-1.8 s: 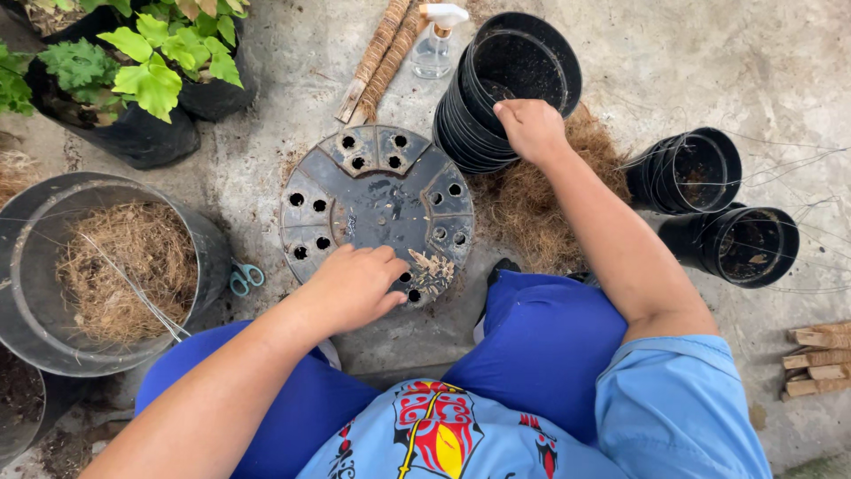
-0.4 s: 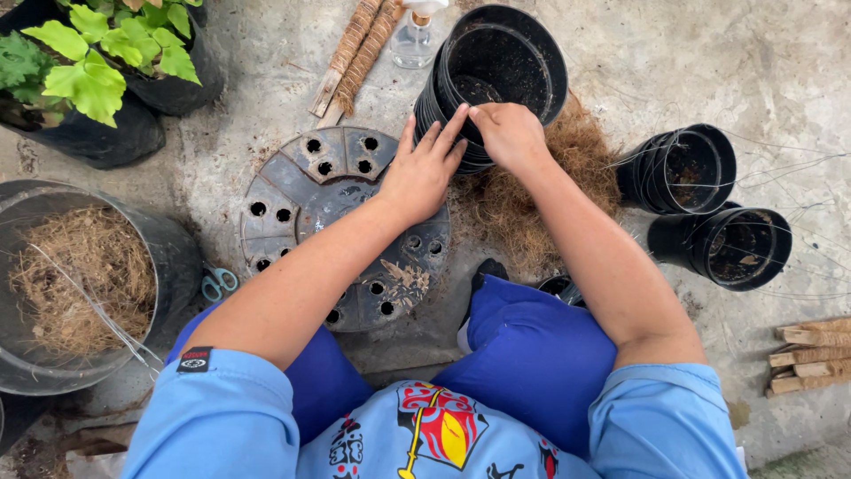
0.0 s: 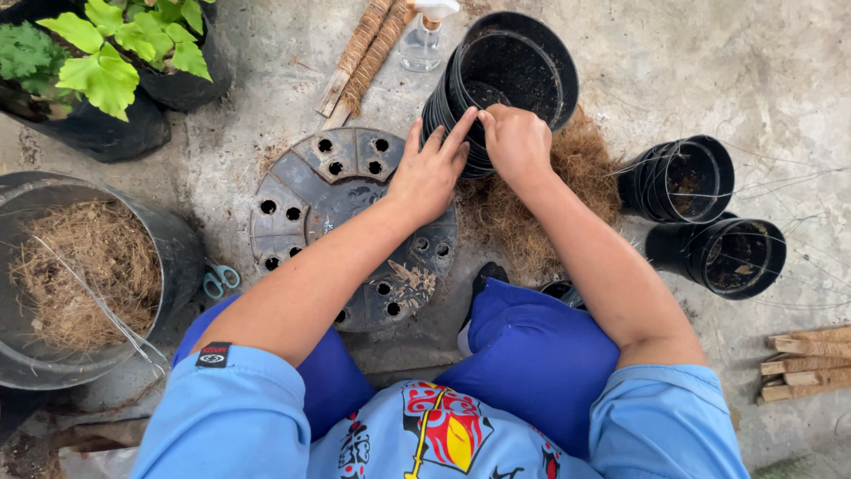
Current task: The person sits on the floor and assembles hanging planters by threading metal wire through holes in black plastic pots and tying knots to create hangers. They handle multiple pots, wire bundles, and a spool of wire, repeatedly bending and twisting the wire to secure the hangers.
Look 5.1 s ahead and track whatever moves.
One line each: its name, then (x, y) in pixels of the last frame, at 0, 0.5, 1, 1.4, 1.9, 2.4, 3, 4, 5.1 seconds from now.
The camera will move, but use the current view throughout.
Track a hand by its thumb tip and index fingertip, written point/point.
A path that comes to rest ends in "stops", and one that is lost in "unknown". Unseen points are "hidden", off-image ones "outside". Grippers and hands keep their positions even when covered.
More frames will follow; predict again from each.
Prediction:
black plastic pot: (512, 75) (545, 58) (396, 176) (367, 216) (363, 239) stops
tied bundle of metal wires: hidden hidden (621, 269) (621, 269) (621, 269) (621, 269) (621, 269) (604, 304) (580, 302)
left hand: (448, 176)/(460, 142) (446, 183)/(448, 144) (293, 130)/(264, 77) (291, 247)/(268, 194) (280, 260)/(265, 211) (226, 238)/(221, 215) (162, 233)/(149, 252) (177, 250)/(169, 256) (176, 268)/(167, 249)
right hand: (482, 113)/(487, 122) (549, 50)/(556, 66) (405, 259)/(425, 253) (375, 297)/(376, 276) (591, 285)/(586, 283) (488, 344)/(486, 318) (546, 331)/(557, 322) (533, 310)/(549, 313) (515, 324)/(542, 307)

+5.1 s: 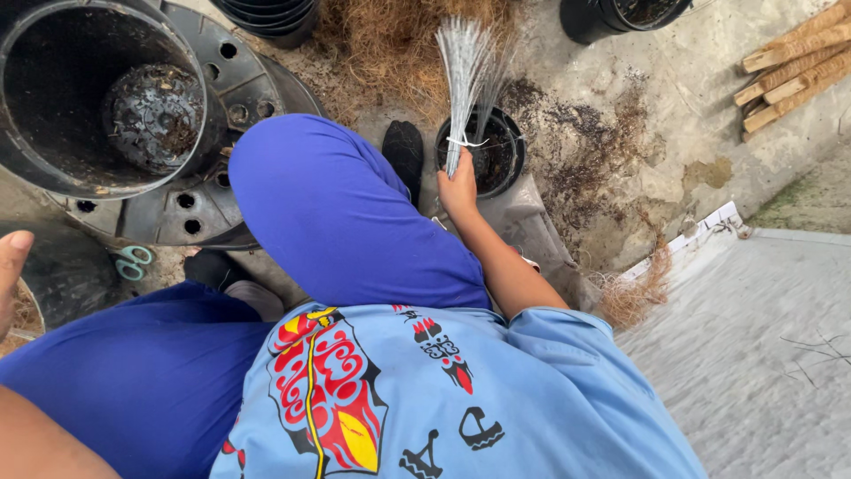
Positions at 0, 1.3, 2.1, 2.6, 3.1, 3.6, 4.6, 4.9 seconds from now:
tied bundle of metal wires: (463, 93) (453, 78) (459, 75) (468, 89) (487, 86) (472, 114) stops
wire hanger with hook: hidden hidden hidden hidden hidden (509, 126) (497, 196) (496, 156)
left hand: (30, 246)/(18, 235) (50, 241)/(18, 204) (64, 243)/(34, 210) (64, 248)/(41, 214) (74, 250)/(50, 221) (73, 247)/(54, 213) stops
right hand: (439, 164)/(459, 133) (484, 135)/(479, 121) (453, 131)/(470, 102) (468, 157)/(475, 141) (493, 111)/(496, 106) (509, 128)/(509, 129) (490, 221)/(487, 223) (493, 187)/(491, 188)

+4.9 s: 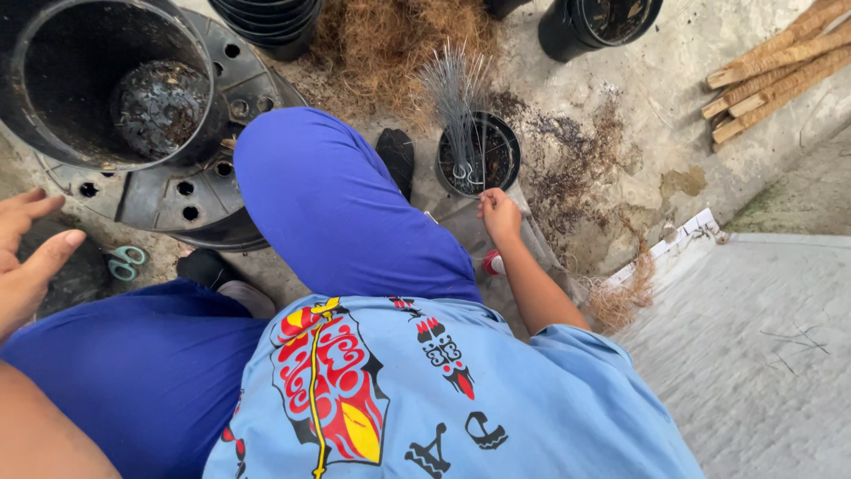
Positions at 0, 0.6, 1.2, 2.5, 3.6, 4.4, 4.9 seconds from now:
tied bundle of metal wires: (457, 114) (457, 114) (457, 114) (449, 117) (459, 117) (457, 116) (477, 93)
wire hanger with hook: (483, 162) (472, 130) (473, 175) (532, 215) (513, 216) (490, 232) (532, 194)
left hand: (74, 237)/(53, 198) (73, 244)/(55, 211) (142, 230)/(157, 208) (487, 185)/(497, 171) (488, 170)/(494, 146) (485, 163)/(490, 154) (487, 164)/(507, 117)
right hand: (481, 192)/(479, 193) (471, 148)/(467, 147) (485, 202)/(486, 203) (563, 248)/(560, 248) (527, 255)/(525, 259) (514, 290)/(513, 292) (543, 235)/(536, 237)

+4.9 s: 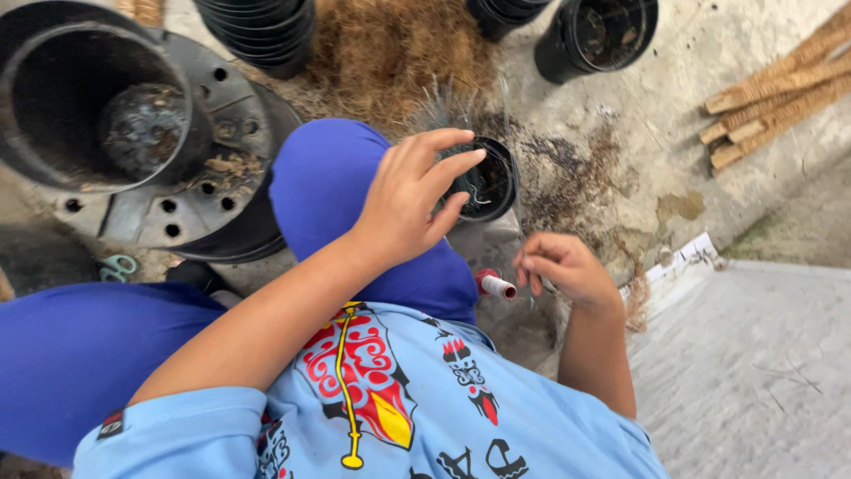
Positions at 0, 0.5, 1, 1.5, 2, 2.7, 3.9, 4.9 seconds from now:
wire hanger with hook: (516, 220) (296, 186) (105, 121) (19, 44) (22, 27) (10, 50) outside outside
left hand: (461, 195)/(477, 151) (252, 186)/(248, 185) (122, 164)/(107, 167) (31, 67)/(42, 77) (29, 45)/(27, 56) (11, 68)/(5, 74) outside outside
right hand: (525, 262)/(519, 264) (337, 165)/(337, 200) (101, 97)/(103, 81) (17, 31)/(25, 23) (27, 14)/(41, 10) (25, 49)/(39, 40) (50, 98)/(66, 88) (24, 79)/(27, 78)

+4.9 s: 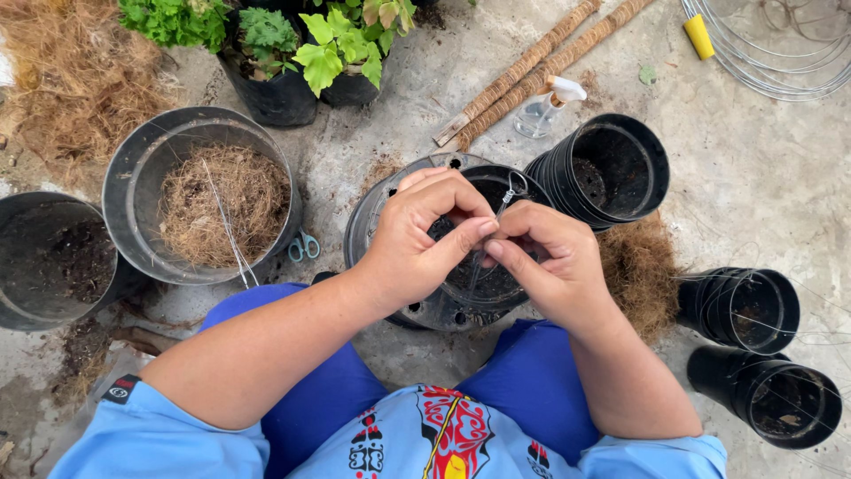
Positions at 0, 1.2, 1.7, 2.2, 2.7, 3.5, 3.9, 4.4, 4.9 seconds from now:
wire hanger with hook: (488, 234) (484, 231) (496, 235) (491, 241) (489, 246) (483, 253) (495, 268) (488, 234) (490, 226)
left hand: (491, 229)/(480, 230) (483, 217)/(472, 221) (489, 238)/(479, 237) (481, 242)/(477, 235) (480, 251)/(476, 243) (480, 250)/(467, 248) (486, 260)/(484, 264) (480, 246)/(473, 245) (484, 237)/(480, 233)
right hand: (492, 246)/(494, 247) (494, 247)/(500, 245) (496, 248)/(502, 243) (496, 250)/(494, 247) (495, 263)/(493, 258) (495, 253)/(502, 248) (510, 236)/(515, 231) (501, 256)/(513, 236) (502, 243)/(506, 245)

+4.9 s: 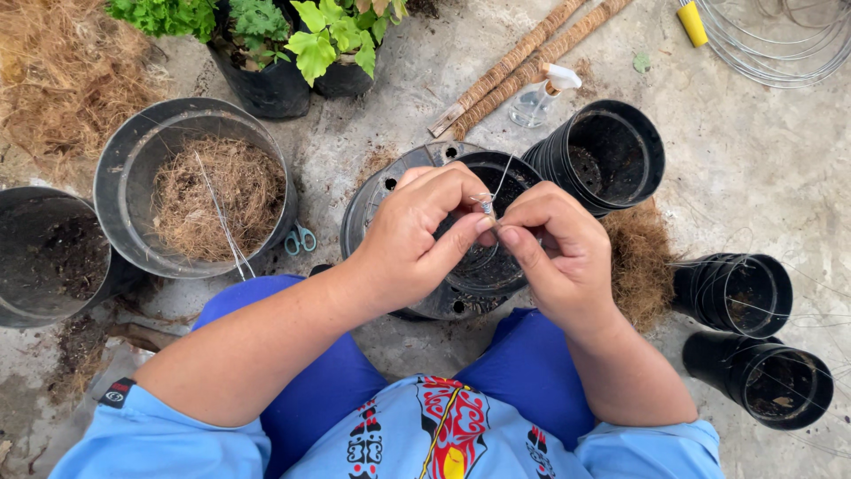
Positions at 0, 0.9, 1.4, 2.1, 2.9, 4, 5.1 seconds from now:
wire hanger with hook: (489, 213) (486, 207) (493, 208) (487, 218) (482, 193) (477, 221) (509, 226)
left hand: (484, 224)/(479, 220) (475, 214)/(476, 211) (489, 225)/(475, 220) (478, 226)/(477, 218) (480, 189)/(480, 192) (480, 220)/(474, 220) (497, 219)/(496, 214)
right hand: (502, 230)/(505, 232) (505, 232)/(505, 225) (489, 236)/(498, 224) (493, 229)/(496, 221) (498, 202)/(499, 202) (501, 230)/(509, 233) (508, 224)/(518, 208)

